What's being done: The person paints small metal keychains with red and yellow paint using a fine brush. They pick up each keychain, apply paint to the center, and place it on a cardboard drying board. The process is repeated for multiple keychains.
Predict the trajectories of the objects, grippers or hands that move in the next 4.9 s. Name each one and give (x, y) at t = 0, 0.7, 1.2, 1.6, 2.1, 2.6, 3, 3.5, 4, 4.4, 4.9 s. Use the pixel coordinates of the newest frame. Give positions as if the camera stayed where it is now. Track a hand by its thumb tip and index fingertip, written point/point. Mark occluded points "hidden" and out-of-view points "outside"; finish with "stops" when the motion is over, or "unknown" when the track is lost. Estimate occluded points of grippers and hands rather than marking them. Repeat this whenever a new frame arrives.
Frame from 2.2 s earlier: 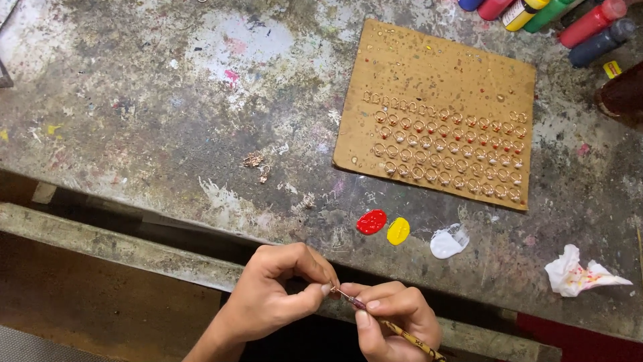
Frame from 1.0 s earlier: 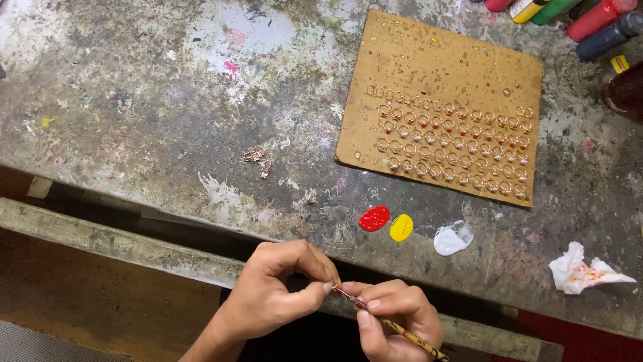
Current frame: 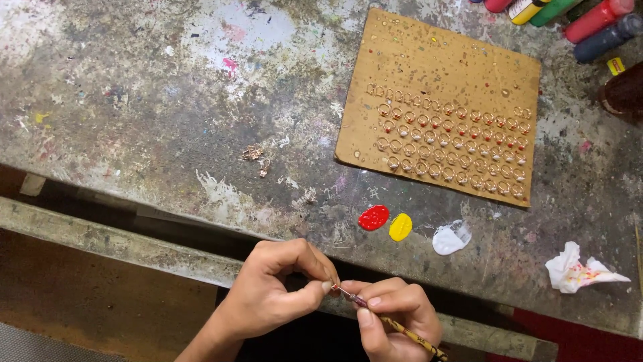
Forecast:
fine paintbrush with yellow patterned handle: (390, 322) (432, 273) (431, 269) (414, 326) (397, 320) (397, 320) (397, 320) (397, 320) (398, 320) (591, 333) (618, 330)
right hand: (363, 309)/(373, 308) (418, 257)/(419, 260) (415, 255)/(417, 256) (399, 319)/(394, 303) (365, 300)/(379, 305) (365, 300)/(378, 304) (365, 301)/(377, 303) (364, 300)/(377, 304) (367, 300)/(379, 304) (573, 287)/(578, 303) (596, 290)/(604, 296)

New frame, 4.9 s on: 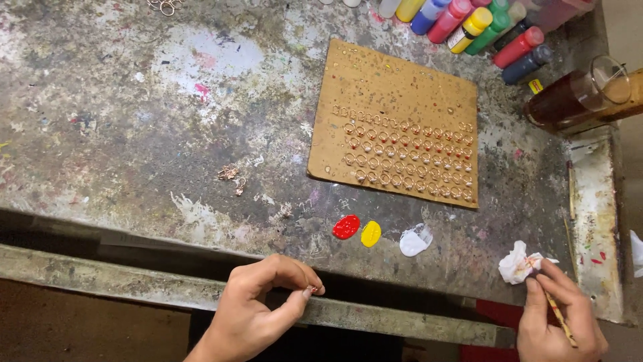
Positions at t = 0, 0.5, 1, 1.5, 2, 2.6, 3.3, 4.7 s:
fine paintbrush with yellow patterned handle: (555, 307) (538, 315) (543, 341) (428, 268) (427, 267) (378, 324) (366, 319) (366, 318)
right hand: (536, 274)/(542, 279) (530, 289)/(535, 286) (527, 317)/(532, 312) (410, 253)/(413, 256) (408, 251)/(411, 254) (364, 316)/(358, 311) (336, 307)/(347, 308) (337, 305)/(347, 306)

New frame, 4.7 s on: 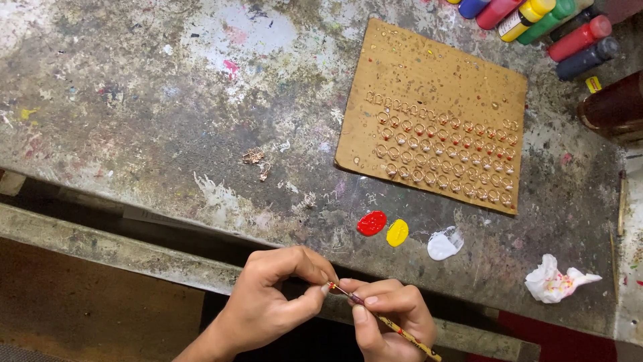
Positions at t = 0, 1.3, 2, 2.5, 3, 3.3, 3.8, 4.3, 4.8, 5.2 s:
fine paintbrush with yellow patterned handle: (388, 323) (386, 323) (385, 323) (386, 323) (387, 323) (389, 323) (388, 322) (388, 322) (455, 340) (465, 342)
small metal keychain: (333, 286) (330, 285) (330, 285) (330, 285) (330, 285) (330, 285) (330, 285) (330, 285) (340, 286) (439, 163)
left hand: (329, 286)/(320, 289) (328, 286)/(319, 289) (326, 286)/(318, 289) (327, 285)/(319, 288) (327, 285)/(317, 288) (327, 285)/(317, 288) (327, 284)/(319, 288) (327, 284)/(319, 288) (333, 283)/(332, 292) (437, 165)/(446, 166)
right hand: (358, 306)/(368, 308) (356, 309)/(368, 309) (355, 308)/(367, 308) (357, 309)/(368, 308) (355, 309)/(367, 309) (359, 307)/(370, 308) (358, 306)/(368, 307) (358, 305)/(370, 307) (435, 327)/(447, 329) (438, 328)/(460, 336)

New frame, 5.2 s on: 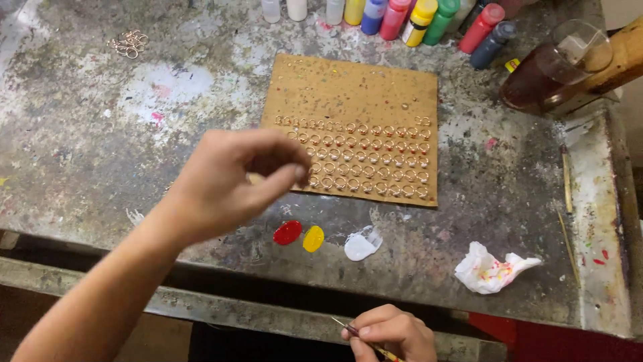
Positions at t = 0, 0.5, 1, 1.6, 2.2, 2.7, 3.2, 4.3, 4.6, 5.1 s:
fine paintbrush with yellow patterned handle: (370, 343) (366, 333) (360, 330) (426, 331) (486, 332) (342, 293) (320, 266) (294, 332) (285, 326) (286, 325)
small metal keychain: (304, 173) (409, 116) (408, 120) hidden hidden hidden hidden (359, 130) stops
crumpled paint-stained white tissue: (490, 269) (490, 269) (490, 269) (490, 269) (481, 267) (453, 273) stops
left hand: (301, 176)/(313, 175) (418, 106)/(419, 116) (416, 115)/(418, 118) (286, 190)/(279, 188) (198, 244)/(206, 232) (224, 299)/(225, 293) (224, 290)/(224, 294) (226, 301)/(218, 304) (225, 303)/(214, 303) (224, 302)/(212, 305)
right hand: (348, 331)/(361, 337) (355, 335)/(369, 334) (356, 328)/(367, 336) (430, 332)/(452, 339) (477, 292)/(482, 297) (330, 279)/(332, 279) (312, 259)/(311, 260) (279, 324)/(281, 320) (263, 319)/(269, 318) (263, 317)/(268, 316)

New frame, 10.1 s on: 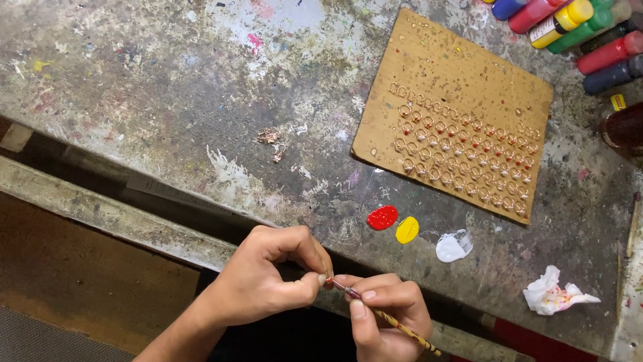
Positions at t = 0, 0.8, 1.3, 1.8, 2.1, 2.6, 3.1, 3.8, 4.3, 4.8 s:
fine paintbrush with yellow patterned handle: (387, 318) (388, 318) (388, 318) (521, 345) (574, 348) outside (471, 285) (476, 283) (384, 324) (382, 320)
right hand: (357, 301)/(367, 303) (357, 301)/(367, 302) (358, 301)/(367, 303) (508, 318)/(534, 337) (562, 305)/(573, 323) (576, 334)/(595, 345) (454, 267)/(457, 270) (461, 267)/(466, 267) (359, 307)/(371, 310) (353, 303)/(367, 307)

